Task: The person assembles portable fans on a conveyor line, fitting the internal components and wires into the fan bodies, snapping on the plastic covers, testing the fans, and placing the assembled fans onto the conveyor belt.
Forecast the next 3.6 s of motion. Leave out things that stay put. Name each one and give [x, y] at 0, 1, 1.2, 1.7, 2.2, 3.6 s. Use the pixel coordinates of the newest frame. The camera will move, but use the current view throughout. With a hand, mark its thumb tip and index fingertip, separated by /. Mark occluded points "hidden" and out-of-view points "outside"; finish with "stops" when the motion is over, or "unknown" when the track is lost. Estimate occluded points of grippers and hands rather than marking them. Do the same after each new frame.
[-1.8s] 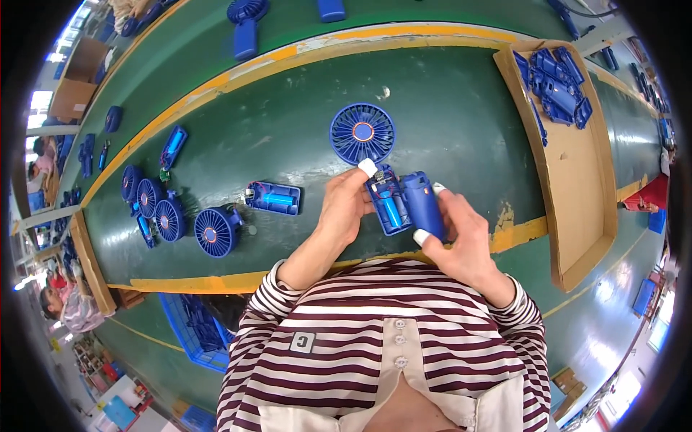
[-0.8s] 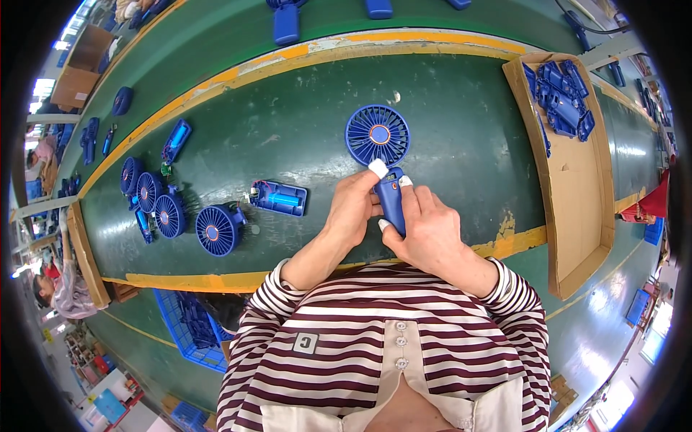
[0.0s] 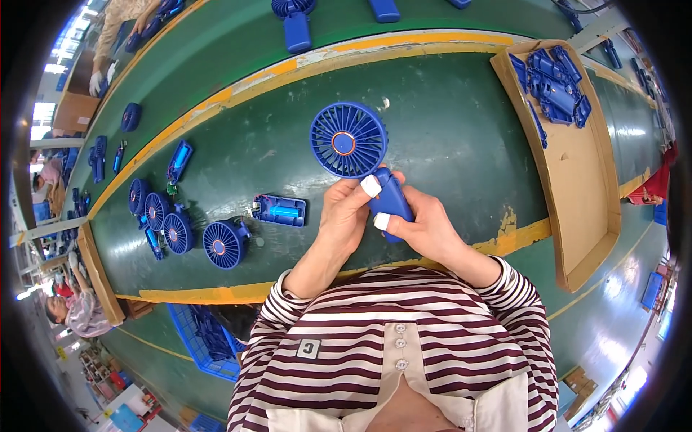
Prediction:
blue handheld fan: [365, 170] [367, 159] [346, 130] [281, 19] stops
blue handheld fan: hidden hidden [132, 120] [132, 120] [143, 108] [458, 165]
blue plastic handle cover: [390, 202] [389, 195] [361, 170] [281, 36] stops
left hand: [374, 179]/[385, 170] [381, 186]/[382, 162] [348, 146]/[355, 131] [229, 45]/[212, 46] [151, 112]/[146, 116] [393, 210]/[415, 176]
right hand: [387, 222]/[391, 206] [379, 205]/[377, 197] [380, 195]/[371, 187] [387, 188]/[385, 175] [400, 192]/[395, 184] [482, 151]/[488, 113]

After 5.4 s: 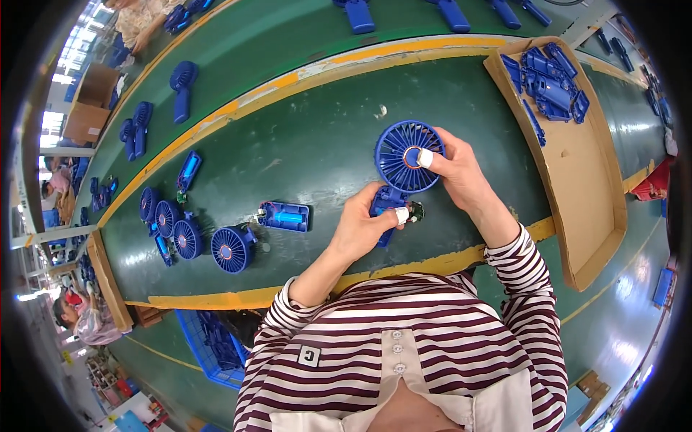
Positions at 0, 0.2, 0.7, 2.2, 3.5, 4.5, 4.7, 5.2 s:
blue handheld fan: [400, 183] [401, 177] [379, 168] [390, 169] stops
left hand: [402, 208]/[401, 190] [401, 192]/[399, 189] [377, 178]/[389, 185] [377, 177]/[392, 179] [378, 175]/[392, 178] [391, 188]/[398, 182] [383, 182]/[394, 181] [382, 180]/[393, 180]
right hand: [419, 154]/[412, 132] [418, 149]/[409, 128] [402, 194]/[398, 181] [419, 183]/[410, 172] [415, 197]/[408, 179] [410, 196]/[407, 187] [411, 198]/[406, 186] [416, 195]/[406, 180]

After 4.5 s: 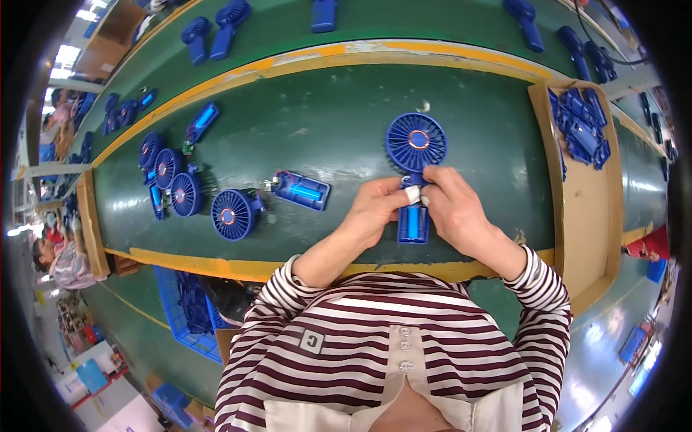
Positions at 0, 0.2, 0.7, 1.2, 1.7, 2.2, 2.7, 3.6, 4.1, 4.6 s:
blue handheld fan: [414, 173] [417, 173] [418, 173] [417, 172] [414, 173] [414, 174] [418, 172] [399, 163] [414, 184] [391, 170]
left hand: [413, 191]/[420, 186] [407, 182]/[417, 184] [405, 180]/[416, 183] [412, 183]/[420, 186] [416, 186]/[419, 189] [411, 186]/[417, 190] [411, 173]/[419, 181] [405, 179]/[409, 170] [411, 202]/[411, 198] [396, 187]/[402, 183]
right hand: [432, 204]/[431, 194] [432, 206]/[430, 193] [436, 204]/[431, 186] [434, 204]/[429, 184] [430, 205]/[428, 188] [426, 202]/[430, 197] [432, 196]/[431, 189] [438, 214]/[435, 179] [428, 243]/[414, 229] [576, 148]/[578, 138]

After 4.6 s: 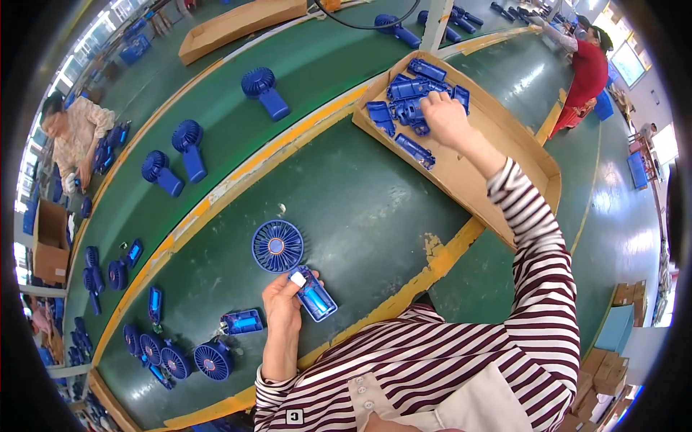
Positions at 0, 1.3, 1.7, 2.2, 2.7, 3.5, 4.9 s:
blue handheld fan: [291, 268] [266, 283] [268, 281] [271, 279] [265, 279] [236, 254] [226, 120]
blue handheld fan: [123, 267] [123, 267] [123, 267] [123, 267] [123, 267] [123, 267] [220, 249]
blue plastic handle cover: hidden [285, 302] [288, 301] [292, 300] [291, 297] [263, 266] [237, 120]
left hand: [301, 278]/[307, 270] [285, 270]/[307, 262] [297, 267]/[314, 263] [308, 267]/[318, 261] [298, 270]/[310, 261] [284, 261]/[283, 245] [258, 265]/[269, 250]
right hand: [430, 121]/[425, 112] [327, 300]/[319, 268] [325, 300]/[320, 271] [329, 298]/[321, 269] [321, 294]/[323, 277] [290, 258]/[286, 248] [277, 277]/[266, 242]

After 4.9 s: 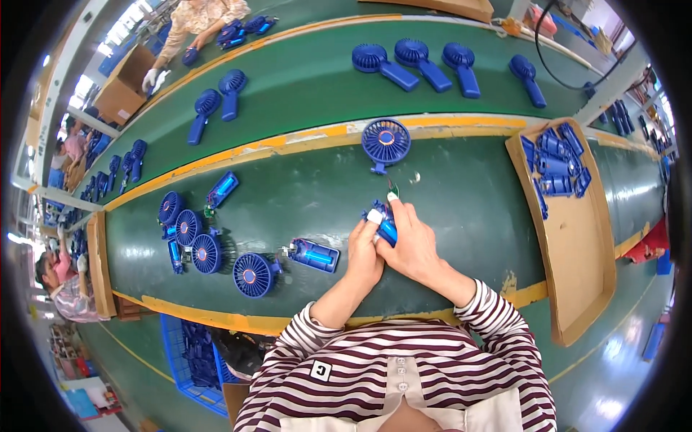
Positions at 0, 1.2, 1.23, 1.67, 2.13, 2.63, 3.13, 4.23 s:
blue handheld fan: [384, 178] [422, 224] [423, 224] [420, 216] [430, 238] [432, 235] [434, 218] [414, 228]
left hand: [368, 214]/[382, 207] [407, 245]/[409, 236] [410, 241]/[409, 236] [390, 222]/[402, 229] [409, 244]/[417, 252] [406, 243]/[418, 256] [405, 236]/[417, 232] [400, 233]/[414, 231]
right hand: [383, 234]/[394, 198] [416, 220]/[426, 186] [417, 221]/[426, 186] [432, 238]/[434, 221] [418, 251]/[411, 242] [425, 265]/[421, 258] [428, 261]/[430, 255] [436, 248]/[429, 234]

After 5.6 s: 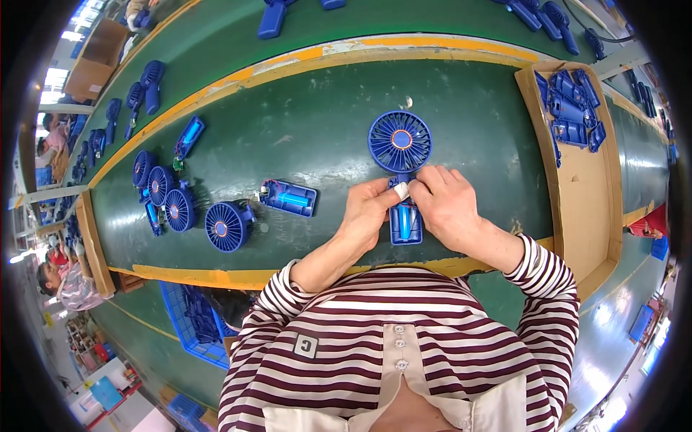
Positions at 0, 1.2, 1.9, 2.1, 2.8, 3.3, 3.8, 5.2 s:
blue handheld fan: [402, 174] [375, 158] [383, 163] [383, 163] [393, 167] [394, 172] [395, 170] [392, 166]
blue plastic handle cover: hidden hidden [623, 133] [623, 133] [435, 186] [405, 202] [384, 210] [413, 209]
left hand: [403, 187]/[409, 188] [387, 172]/[390, 158] [388, 180]/[397, 171] [387, 180]/[397, 172] [400, 182]/[406, 172] [401, 186]/[407, 174] [380, 167]/[403, 173] [401, 180]/[409, 173]
right hand: [423, 202]/[422, 194] [397, 233]/[405, 182] [504, 168]/[507, 150] [571, 140]/[571, 128] [435, 194]/[432, 155] [428, 211]/[438, 171] [409, 222]/[420, 184] [399, 212]/[399, 201]

